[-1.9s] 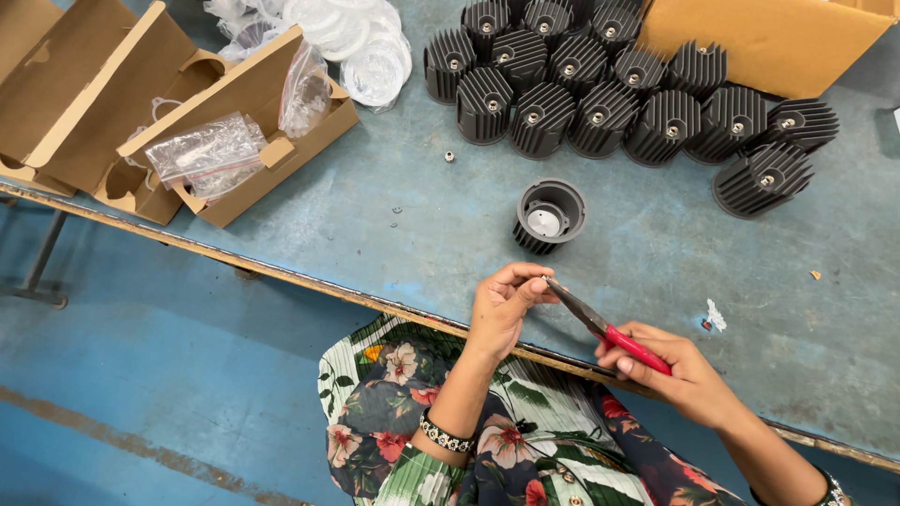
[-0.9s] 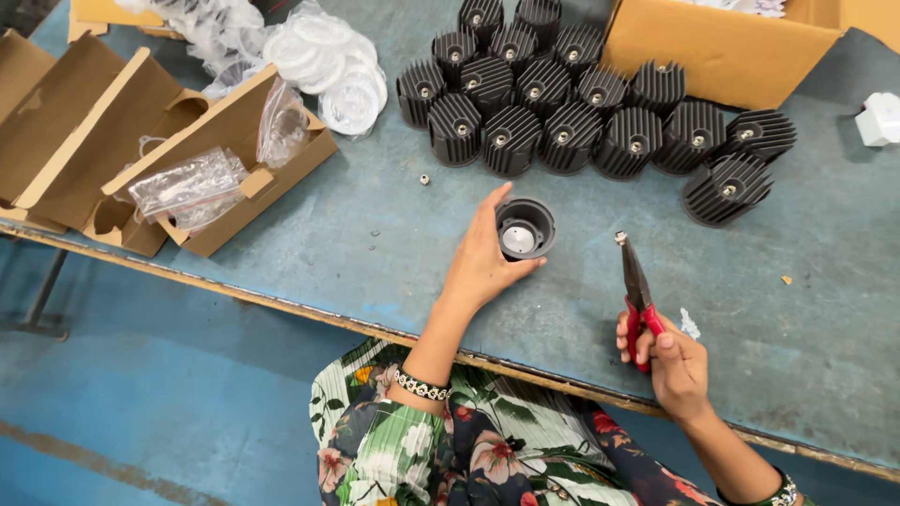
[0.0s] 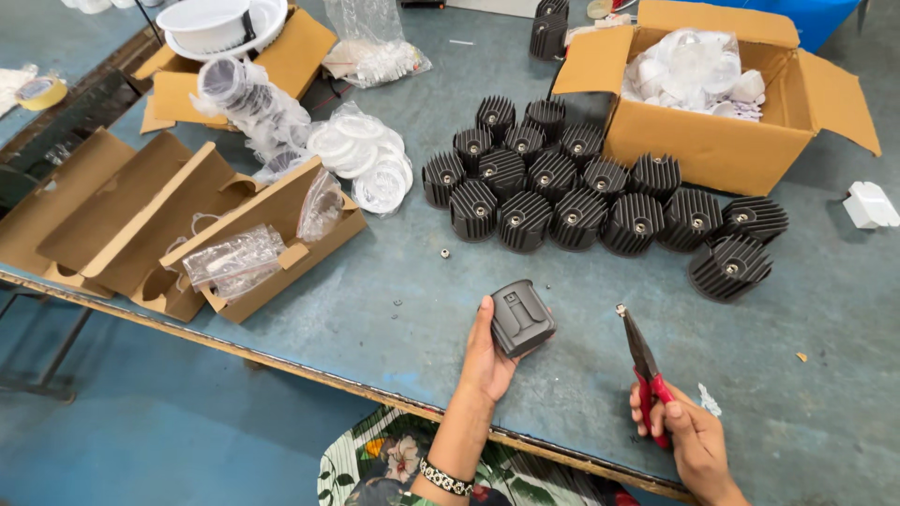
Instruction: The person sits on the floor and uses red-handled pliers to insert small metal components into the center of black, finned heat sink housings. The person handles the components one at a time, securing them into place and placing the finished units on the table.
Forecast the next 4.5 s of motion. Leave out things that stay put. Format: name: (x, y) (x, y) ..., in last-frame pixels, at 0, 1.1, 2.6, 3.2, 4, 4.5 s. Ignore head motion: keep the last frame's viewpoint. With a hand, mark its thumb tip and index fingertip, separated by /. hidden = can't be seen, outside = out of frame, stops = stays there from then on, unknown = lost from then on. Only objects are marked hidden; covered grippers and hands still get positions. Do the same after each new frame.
red-handled pliers: (647, 372) (642, 373) (573, 369) (567, 373) (560, 373) (556, 360)
black finned heat sink housing: (519, 318) (532, 322) (481, 292) (473, 304) (486, 304) (491, 301)
small metal threaded insert: (620, 309) (613, 309) (538, 309) (530, 316) (519, 318) (522, 309)
left hand: (484, 298)/(522, 291) (503, 303)/(511, 291) (440, 295)/(484, 271) (429, 302)/(476, 275) (459, 303)/(492, 271) (478, 297)/(485, 276)
right hand: (674, 406)/(656, 430) (669, 406)/(653, 433) (597, 396)/(568, 389) (591, 400)/(563, 398) (582, 399)/(566, 408) (583, 385)/(576, 413)

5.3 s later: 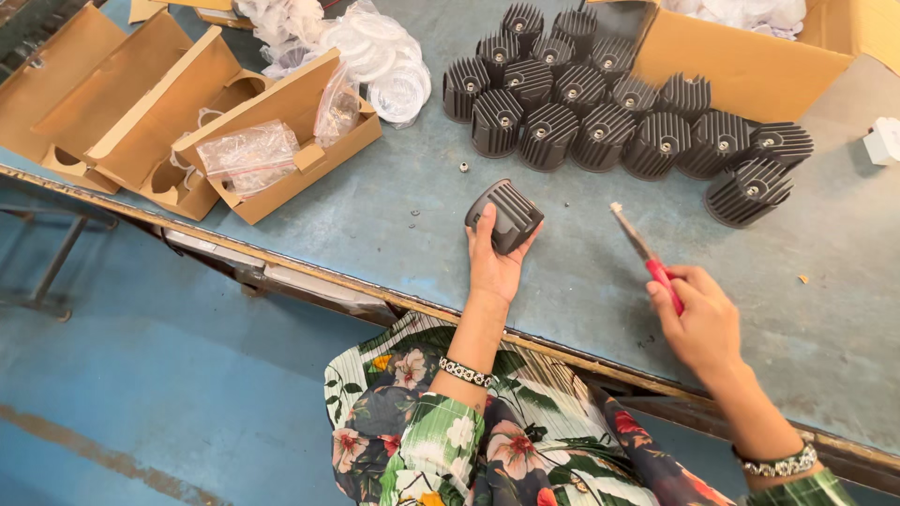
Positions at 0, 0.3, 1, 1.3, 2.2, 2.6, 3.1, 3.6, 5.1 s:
red-handled pliers: (651, 261) (669, 246) (650, 263) stops
black finned heat sink housing: (505, 216) (507, 213) (519, 227) (517, 235) (546, 236) (554, 253) (552, 271) stops
small metal threaded insert: (616, 207) (632, 202) (606, 223) stops
left hand: (489, 209)/(493, 194) (491, 206)/(491, 195) (534, 229)/(497, 202) (539, 236)/(497, 205) (571, 244)/(528, 205) (581, 279)/(542, 227) outside outside (420, 369)/(424, 359)
right hand: (652, 288)/(659, 291) (664, 269)/(688, 265) (590, 437)/(592, 430) (550, 455)/(552, 442) (549, 437)/(557, 428) (554, 420)/(557, 414) outside outside outside

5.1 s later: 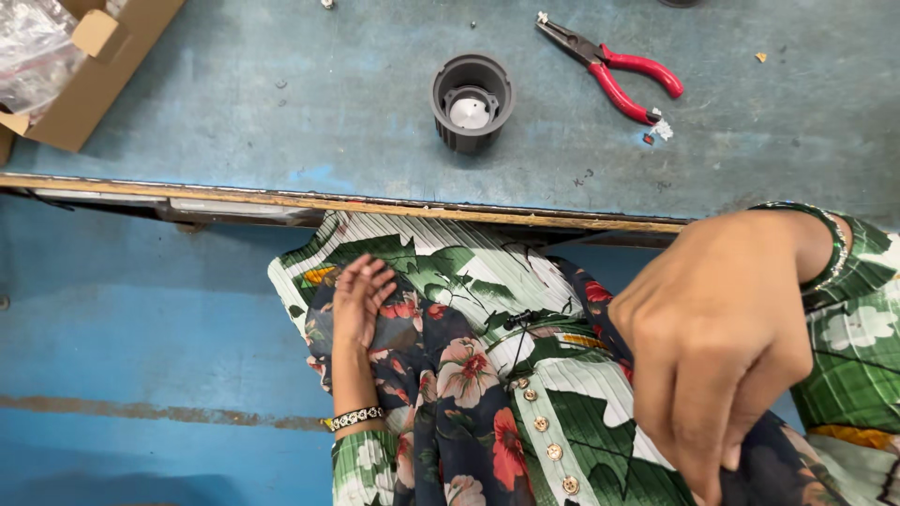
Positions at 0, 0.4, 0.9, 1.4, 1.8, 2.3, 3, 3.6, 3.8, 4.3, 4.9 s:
left hand: (364, 265)/(368, 254) (359, 258)/(360, 249) (363, 260)/(363, 247) (423, 425)/(431, 408) (516, 358)/(504, 321) (449, 338)/(466, 306) (430, 305)/(437, 279) (428, 299)/(434, 274) stops
right hand: (726, 461)/(712, 496) (756, 500)/(702, 504) outside/(656, 453) (720, 470)/(696, 458) (731, 474)/(705, 460) (754, 446)/(711, 374) (713, 439)/(689, 369) (776, 421)/(754, 353) (772, 425)/(750, 357) (771, 431)/(727, 367) (771, 429)/(734, 362)

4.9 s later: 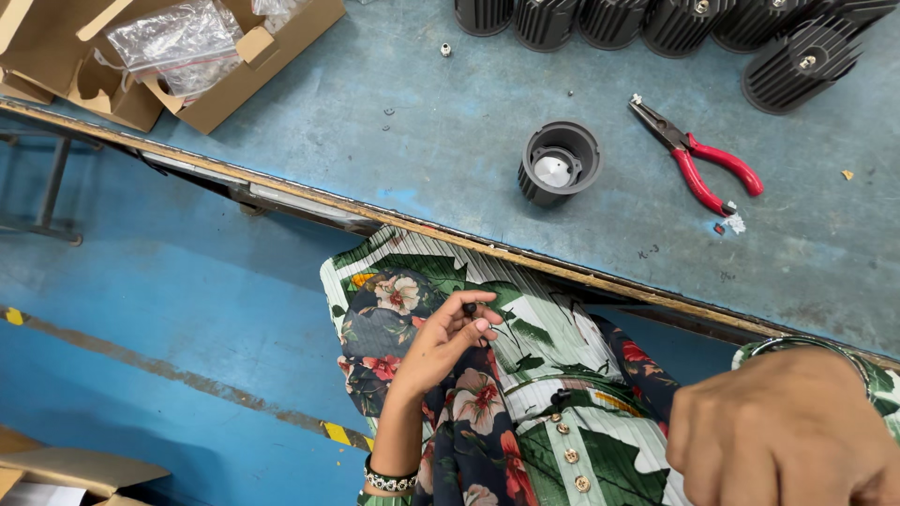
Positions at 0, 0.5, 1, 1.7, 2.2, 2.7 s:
left hand: (483, 324)/(492, 297) (483, 324)/(492, 298) (471, 316)/(492, 294) (463, 313)/(482, 295) (446, 330)/(441, 315) (499, 395)/(497, 371)
right hand: outside/(810, 454) outside/(805, 453) outside/(804, 454) outside/(802, 467) outside (573, 494)/(543, 480)

